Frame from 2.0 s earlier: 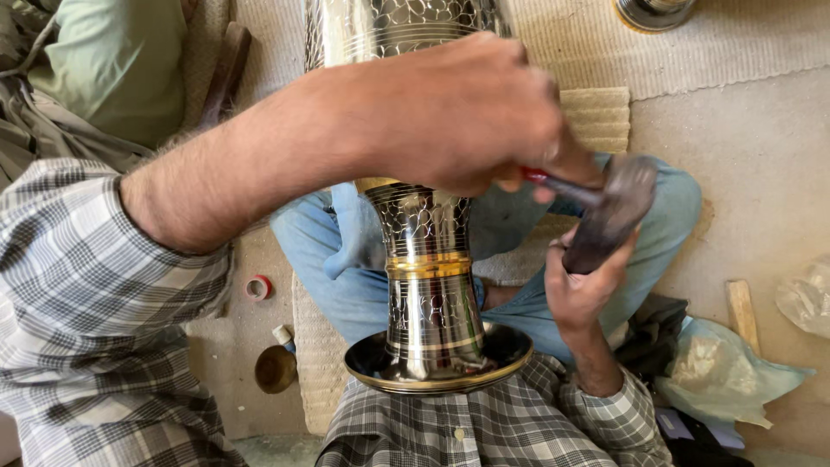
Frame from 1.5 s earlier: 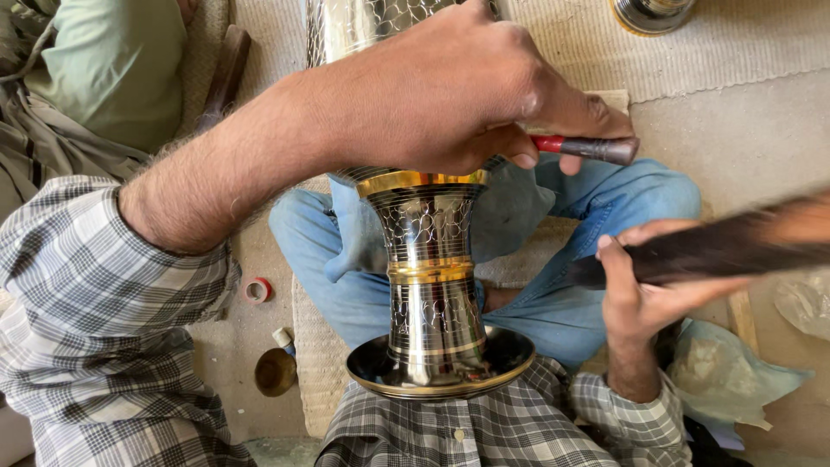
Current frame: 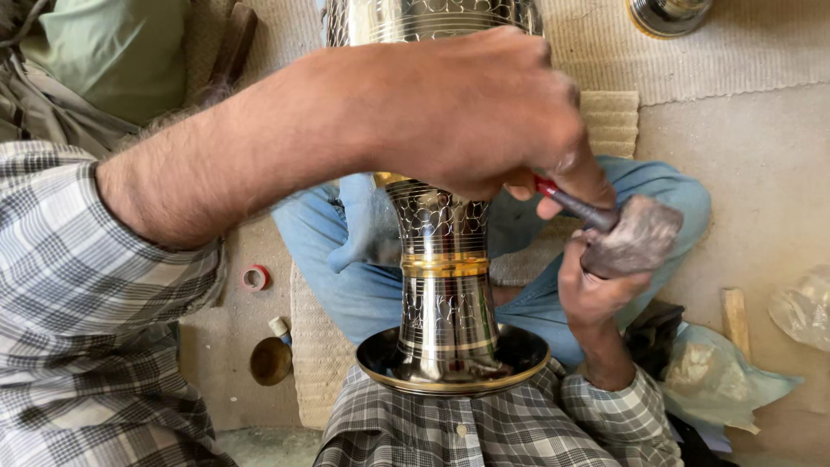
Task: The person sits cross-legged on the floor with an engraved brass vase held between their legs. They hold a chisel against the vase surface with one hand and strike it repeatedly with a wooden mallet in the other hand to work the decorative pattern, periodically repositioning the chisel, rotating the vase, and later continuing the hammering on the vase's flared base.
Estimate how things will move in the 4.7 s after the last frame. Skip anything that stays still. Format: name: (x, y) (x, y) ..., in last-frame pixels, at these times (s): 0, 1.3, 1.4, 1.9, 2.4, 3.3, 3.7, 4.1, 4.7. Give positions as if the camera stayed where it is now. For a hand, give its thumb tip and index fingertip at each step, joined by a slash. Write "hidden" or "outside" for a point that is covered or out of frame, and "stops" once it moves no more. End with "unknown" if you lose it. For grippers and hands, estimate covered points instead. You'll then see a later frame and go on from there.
chisel with red band: (565, 200) (560, 124) (575, 141) (567, 193) (580, 120) (514, 95) (547, 133) (561, 188) (560, 121)
dark wooden mallet: (633, 240) (799, 197) (741, 150) (725, 265) (722, 205) (741, 96) (781, 160) (740, 228) (761, 200)
left hand: (551, 179)/(628, 187) (498, 125)/(570, 102) (491, 129)/(585, 115) (531, 190)/(630, 187) (530, 134)/(631, 87) (468, 120)/(500, 64) (474, 123)/(558, 106) (508, 184)/(600, 173) (523, 147)/(603, 91)
right hand: (579, 241)/(680, 238) (729, 203)/(773, 170) (716, 211)/(787, 182) (593, 239)/(667, 230) (626, 235)/(753, 236) (769, 182)/(778, 172) (744, 230)/(788, 210) (623, 228)/(700, 219) (649, 231)/(771, 230)

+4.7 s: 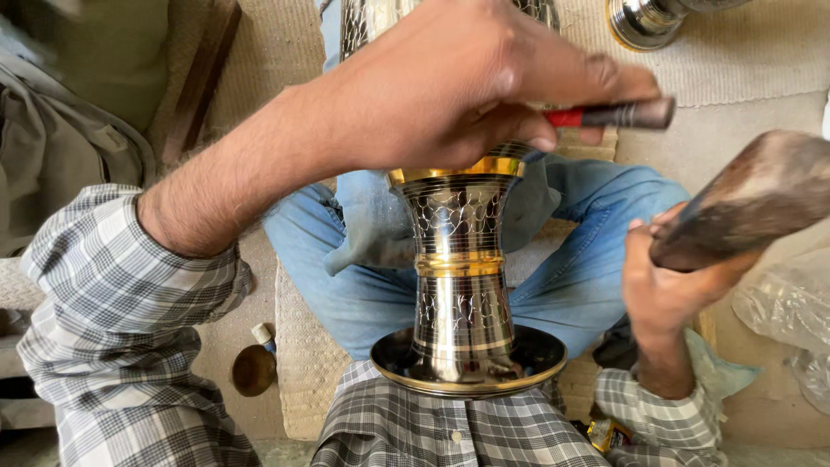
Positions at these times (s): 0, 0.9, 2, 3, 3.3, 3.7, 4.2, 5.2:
chisel with red band: (597, 117) (525, 89) (579, 95) (486, 101) (550, 147) (543, 196) (529, 90) (476, 107)
dark wooden mallet: (746, 201) (737, 96) (747, 203) (729, 83) (804, 214) (694, 222) (775, 216) (742, 70)
left hand: (555, 142)/(644, 88) (482, 122)/(529, 61) (543, 137)/(634, 82) (463, 117)/(494, 58) (473, 128)/(568, 109) (515, 181)/(594, 181) (483, 128)/(549, 42) (459, 121)/(466, 79)
right hand: (642, 231)/(755, 228) (784, 188)/(798, 197) (649, 235)/(787, 226) (804, 183)/(801, 154) (736, 229)/(749, 213) (644, 227)/(681, 225) (697, 220)/(723, 221) (786, 186)/(796, 194)

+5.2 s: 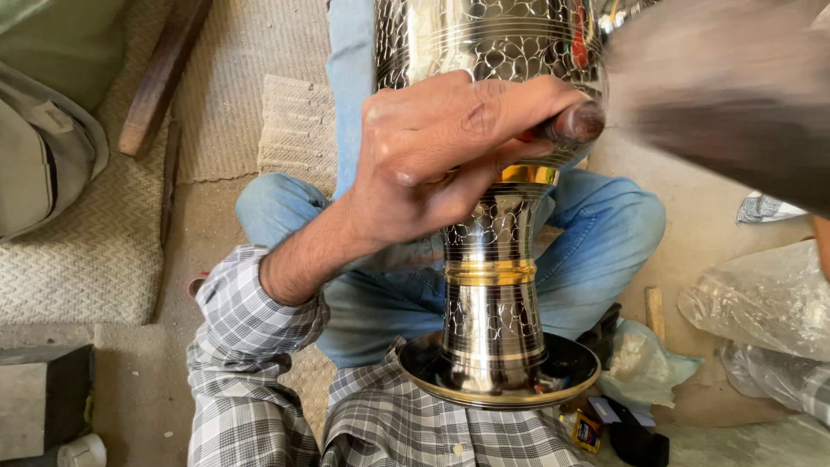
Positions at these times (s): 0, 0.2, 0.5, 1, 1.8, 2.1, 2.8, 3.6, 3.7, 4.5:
chisel with red band: (560, 127) (604, 169) (606, 201) (601, 197) (531, 117) (501, 118) (591, 210) outside outside hidden
dark wooden mallet: (733, 104) (767, 183) (716, 226) (710, 223) (741, 88) (721, 146) (777, 274) (761, 256) (753, 249) hidden
left hand: (526, 138)/(569, 101) (523, 145)/(605, 137) (555, 190)/(651, 173) (575, 188)/(654, 165) (515, 136)/(538, 82) (500, 131)/(503, 92) (516, 175)/(624, 188) (390, 19)/outside outside (336, 17)/(328, 3)
right hand: (766, 208)/(774, 216) (755, 242)/(761, 247) (687, 243)/(712, 242) (670, 243)/(759, 229) (759, 182)/(768, 181) (753, 170)/(767, 171) (689, 237)/(719, 245) (687, 238)/(790, 224) (703, 238)/(821, 237) (545, 301)/(566, 288)

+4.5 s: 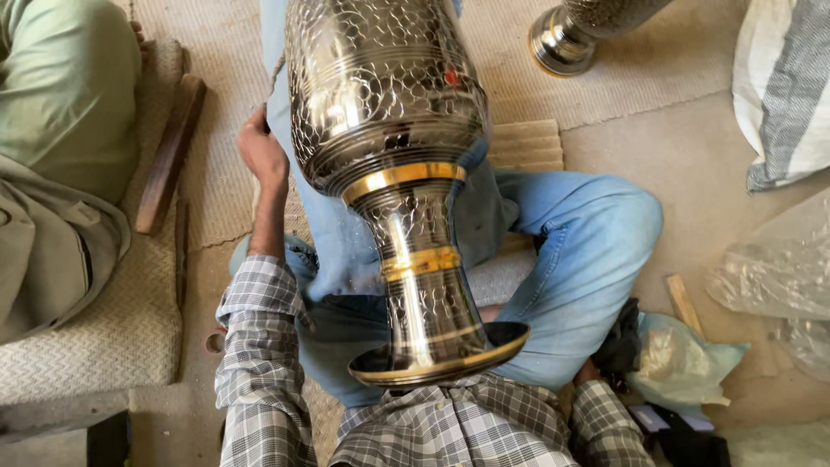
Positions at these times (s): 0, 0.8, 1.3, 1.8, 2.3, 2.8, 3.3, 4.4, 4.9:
engraved brass vase: (386, 104) (386, 104) (386, 104) (386, 104) (386, 104) (386, 104) (386, 104) (411, 60) (386, 96)
chisel with red band: hidden (272, 155) (265, 167) (223, 153) (330, 253) (306, 405) (367, 412) (72, 64) (151, 38)
thin knotted rope: (275, 75) (274, 74) (276, 79) (282, 98) (466, 183) (433, 357) (334, 302) (412, 300) (412, 300)
left hand: (279, 90)/(273, 81) (279, 109)/(297, 116) (282, 128)/(296, 129) (282, 130)/(272, 99) (355, 247)/(382, 199) (351, 403)/(347, 394) (363, 418)/(384, 403) (106, 46)/(122, 17) unknown
right hand: (543, 306)/(563, 291) (555, 251)/(568, 233) (579, 228)/(587, 208) (442, 7)/outside (513, 94)/(509, 105) (550, 402)/(536, 372) (507, 354)/(502, 321) (731, 1)/outside (591, 202)/(580, 172)

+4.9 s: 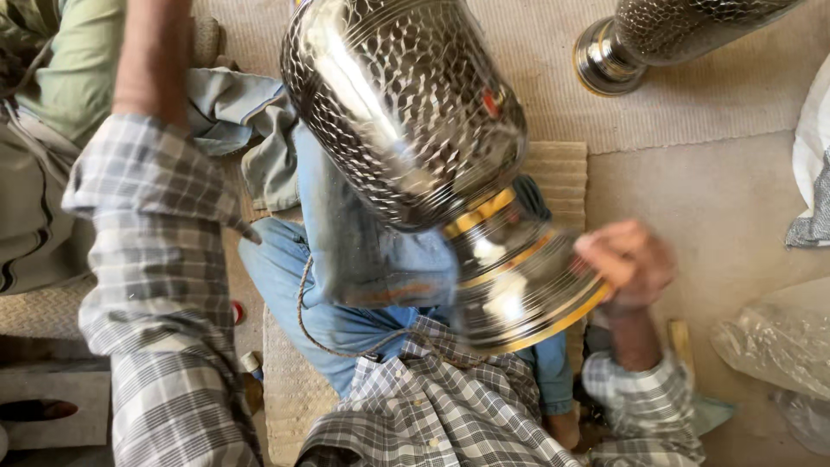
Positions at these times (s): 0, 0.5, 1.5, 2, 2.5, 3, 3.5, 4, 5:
engraved brass vase: (409, 110) (398, 119) (396, 102) (393, 82) (399, 71) (403, 102) stops
chisel with red band: (160, 73) (225, 46) (368, 358) (332, 305) (361, 257) (354, 324) (357, 326) (357, 331) (364, 359)
thin knotted rope: (350, 350) (350, 350) (408, 336) (297, 283) (297, 283) (297, 283) (297, 283) (297, 283) (314, 304)
blue denim padding cloth: (370, 246) (370, 246) (370, 246) (370, 246) (384, 267) (309, 217) (314, 212) (321, 217) (321, 231)
right hand: (591, 280)/(588, 243) (441, 303)/(446, 291) (445, 239)/(453, 220) (453, 182)/(459, 167) (456, 215)/(468, 178) (460, 281)/(473, 251) (465, 289)/(476, 252) (458, 289)/(470, 260) (468, 285)/(473, 250)

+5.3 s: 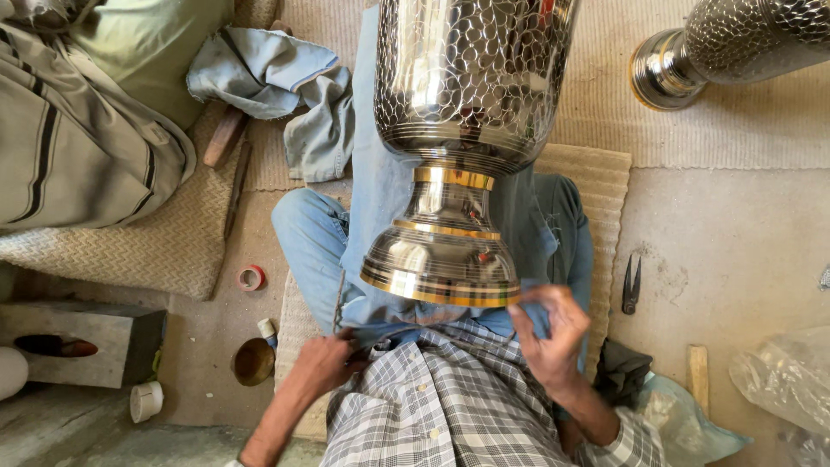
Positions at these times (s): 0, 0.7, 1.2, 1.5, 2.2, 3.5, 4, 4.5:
chisel with red band: (354, 355) (318, 283) (309, 198) (301, 242) (314, 395) (330, 198) (456, 113) (585, 105)
thin knotted rope: (340, 305) (474, 308) (450, 199) (466, 188) (465, 184) (509, 192) stops
left hand: (371, 363)/(356, 352) (361, 269)/(354, 266) (327, 190)/(325, 182) (336, 228)/(341, 228) (361, 362)/(405, 367) (347, 206)/(339, 181) (449, 149)/(458, 102) (562, 134)/(610, 77)
right hand: (513, 306)/(524, 292) (577, 335)/(582, 330) (579, 201)/(569, 199) (628, 146)/(611, 131) (586, 181)/(587, 175) (591, 235)/(612, 205) (563, 285)/(588, 255) (698, 325)/(761, 294)

